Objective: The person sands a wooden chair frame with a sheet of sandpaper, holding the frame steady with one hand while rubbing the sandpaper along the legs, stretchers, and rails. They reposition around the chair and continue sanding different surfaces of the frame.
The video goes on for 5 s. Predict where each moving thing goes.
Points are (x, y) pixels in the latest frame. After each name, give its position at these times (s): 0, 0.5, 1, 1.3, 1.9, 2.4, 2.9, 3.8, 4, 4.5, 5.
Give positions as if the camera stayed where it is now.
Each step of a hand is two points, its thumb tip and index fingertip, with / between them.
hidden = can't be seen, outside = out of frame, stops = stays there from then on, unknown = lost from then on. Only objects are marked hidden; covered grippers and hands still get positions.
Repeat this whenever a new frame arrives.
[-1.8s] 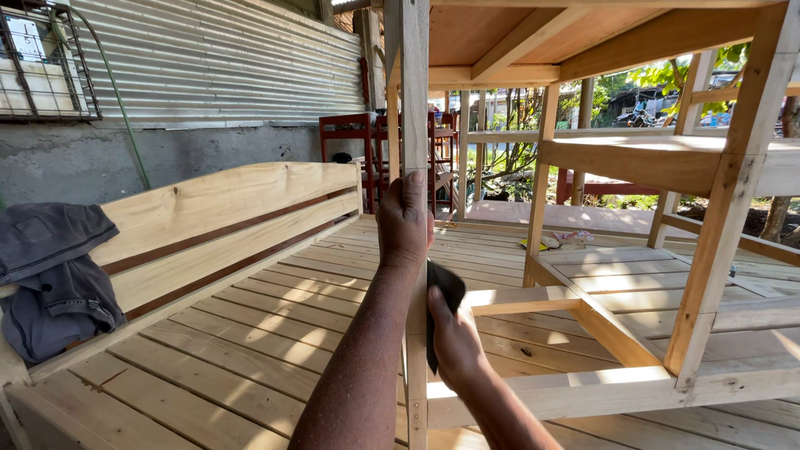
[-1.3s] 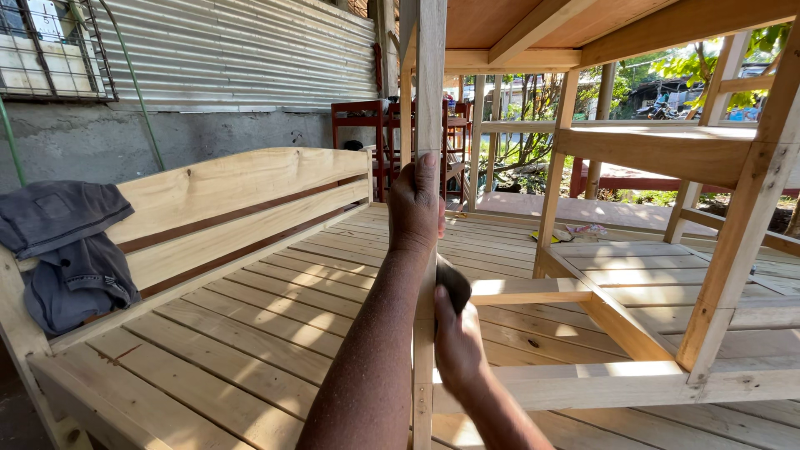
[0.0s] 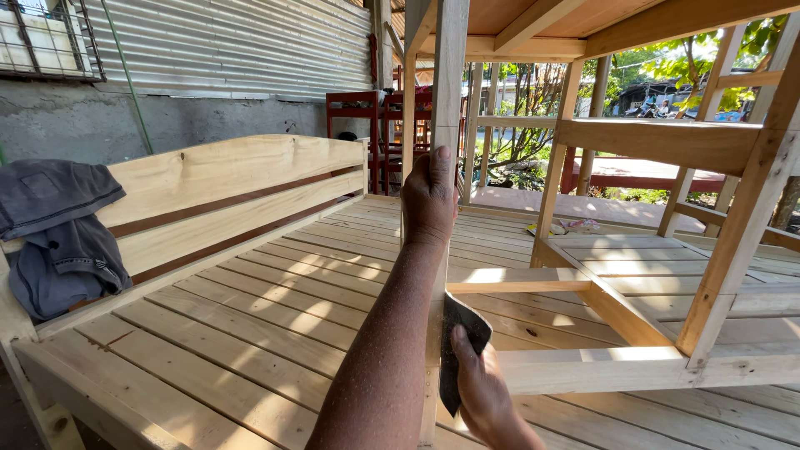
dark sandpaper sheet: (460, 346) (479, 331) (524, 277) (528, 282) (460, 340) (462, 305) (473, 283) (461, 305) (462, 316) (471, 267) (439, 318)
left hand: (442, 145)/(453, 174) (447, 160)/(436, 148) (505, 211)/(497, 219) (502, 202)/(489, 183) (444, 154)/(435, 135) (443, 159)/(424, 136) (446, 164)/(421, 142) (452, 149)/(455, 151) (459, 140)/(465, 140) (455, 144)/(466, 138) (454, 147)/(465, 144)
right hand: (456, 333)/(449, 314) (489, 314)/(476, 316) (540, 319)/(505, 277) (510, 318)/(501, 304) (455, 323)/(442, 318) (464, 294)/(437, 303) (468, 294)/(444, 296) (458, 317)/(436, 339) (452, 318)/(439, 324) (452, 293)/(438, 311) (437, 345)/(442, 305)

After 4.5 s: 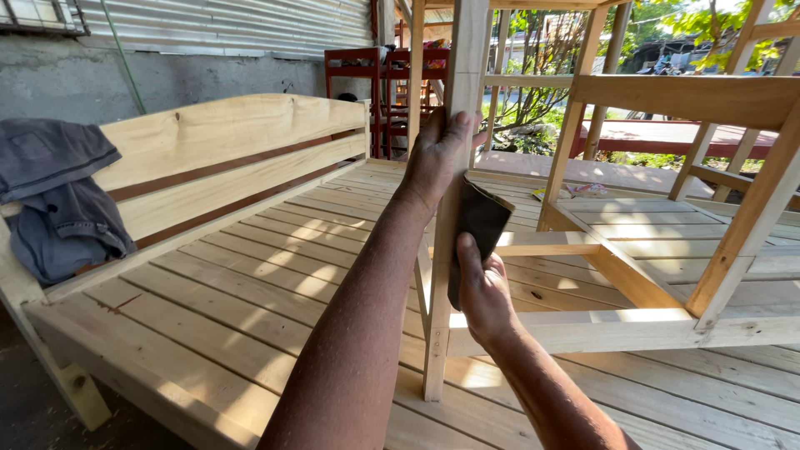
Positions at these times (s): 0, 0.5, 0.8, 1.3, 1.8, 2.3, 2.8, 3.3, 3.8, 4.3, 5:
dark sandpaper sheet: (478, 231) (445, 281) (469, 280) (461, 221) (454, 190) (461, 157) (464, 61) (472, 17) (466, 27) (487, 130) (480, 179)
left hand: (465, 101)/(476, 95) (464, 104)/(475, 102) (467, 108)/(477, 104) (475, 112)/(479, 118) (421, 82)/(434, 96) (390, 38)/(415, 66) (409, 86)/(442, 100) (433, 53)/(470, 95) (426, 44)/(462, 64) (422, 61)/(427, 65) (422, 60)/(439, 80)
right hand: (458, 257)/(444, 275) (442, 307)/(448, 269) (458, 310)/(463, 270) (450, 278)/(448, 232) (445, 247)/(432, 194) (455, 205)/(442, 150) (459, 112)/(449, 49) (462, 53)/outside (452, 64)/(449, 6) (491, 117)/(459, 120) (480, 146)/(449, 163)

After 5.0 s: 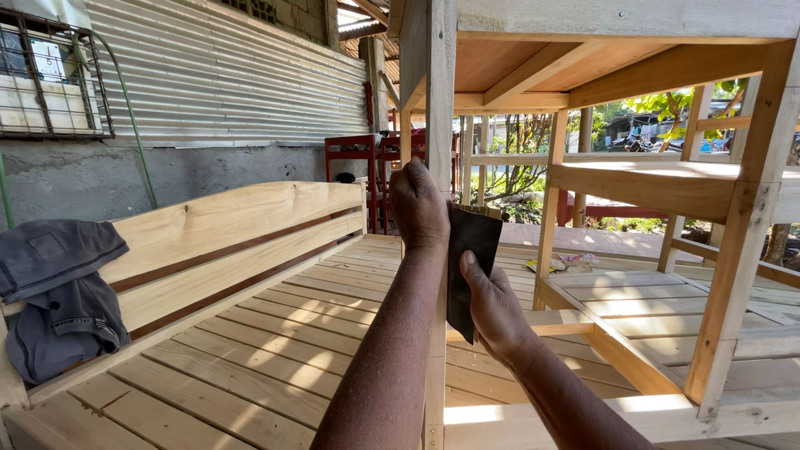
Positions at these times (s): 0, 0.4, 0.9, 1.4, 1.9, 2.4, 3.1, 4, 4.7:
dark sandpaper sheet: (470, 262) (470, 268) (467, 279) (472, 221) (477, 161) (474, 156) (473, 253) (477, 206) (487, 143)
left hand: (411, 159)/(427, 173) (408, 158)/(405, 151) (402, 160)/(408, 159) (409, 165)/(420, 168) (409, 164)/(420, 168) (405, 167)/(417, 171) (407, 168)/(418, 169) (412, 184)/(422, 172) (439, 156)/(430, 168)
right hand: (467, 234)/(441, 247) (472, 237)/(439, 248) (456, 246)/(436, 266) (461, 212)/(441, 222) (468, 175)/(446, 186) (470, 167)/(445, 181) (464, 230)/(444, 240) (473, 183)/(449, 180) (480, 133)/(458, 145)

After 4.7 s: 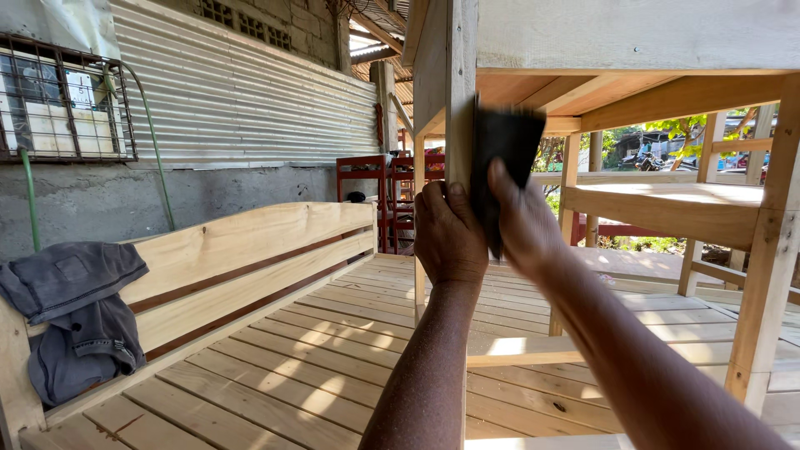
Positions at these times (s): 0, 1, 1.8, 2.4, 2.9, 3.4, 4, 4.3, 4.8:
dark sandpaper sheet: (504, 169) (507, 205) (509, 220) (504, 179) (501, 132) (498, 191) (493, 221) (489, 231) (485, 331)
left hand: (455, 182)/(446, 192) (445, 193)/(452, 199) (437, 200)/(442, 189) (435, 199)/(441, 189) (433, 184)/(465, 237) (425, 197)/(439, 208) (413, 208)/(394, 200) (416, 208)/(401, 199) (421, 209)/(410, 200)
right hand: (497, 159)/(473, 171) (501, 186)/(477, 193) (499, 193)/(478, 195) (496, 167)/(472, 171) (493, 139)/(470, 153) (488, 174)/(463, 177) (491, 198)/(462, 212) (495, 207)/(467, 217) (479, 284)/(452, 291)

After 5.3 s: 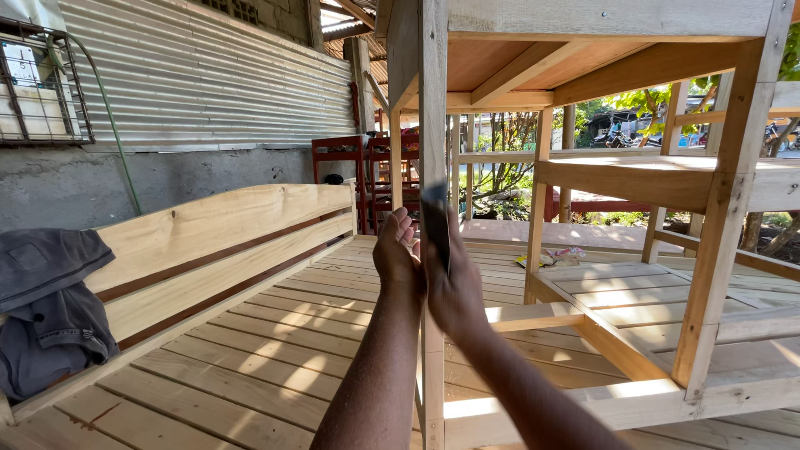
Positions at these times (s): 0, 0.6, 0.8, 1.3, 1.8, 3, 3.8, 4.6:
dark sandpaper sheet: (435, 228) (444, 94) (439, 222) (493, 410) (518, 395) (543, 369) (507, 394) (551, 377)
left hand: (392, 214)/(403, 206) (427, 242)/(444, 247) (402, 230)/(418, 230) (446, 243)/(409, 207) (444, 257)/(425, 216) (440, 332)/(415, 328) (434, 333)/(413, 327) (431, 334)/(410, 327)
right hand: (430, 231)/(439, 192) (430, 151)/(425, 96) (437, 257)/(424, 208) (509, 437)/(471, 398) (495, 422)/(479, 391) (520, 370)/(527, 369) (458, 389)/(470, 398) (538, 381)/(556, 391)

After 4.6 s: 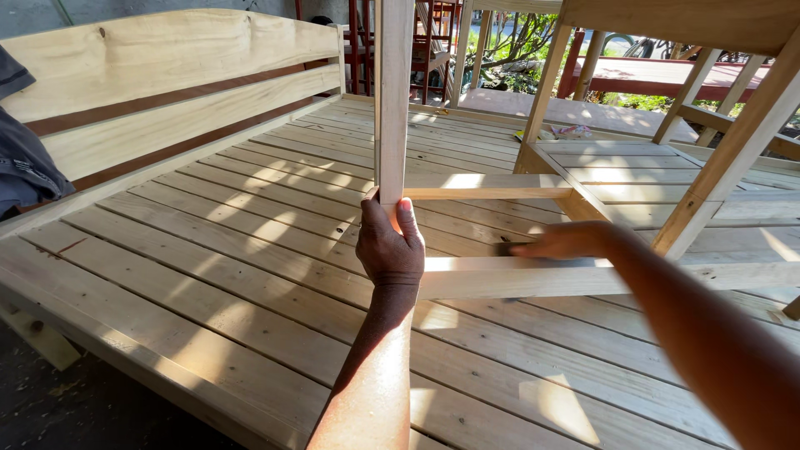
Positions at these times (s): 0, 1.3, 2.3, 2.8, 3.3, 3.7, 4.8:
dark sandpaper sheet: (522, 251) (551, 253) (522, 257) (501, 270) (464, 282) (501, 259) (457, 261)
left hand: (403, 197)/(382, 189) (401, 199)/(377, 189) (398, 210)/(376, 198) (399, 194)/(386, 196) (394, 168)/(389, 176) stops
right hand: (509, 253)/(524, 264) (536, 257)/(545, 262) (525, 280)/(505, 251) (500, 302)/(476, 266) (472, 314)/(446, 277) (479, 283)/(472, 247) (417, 274)/(401, 249)

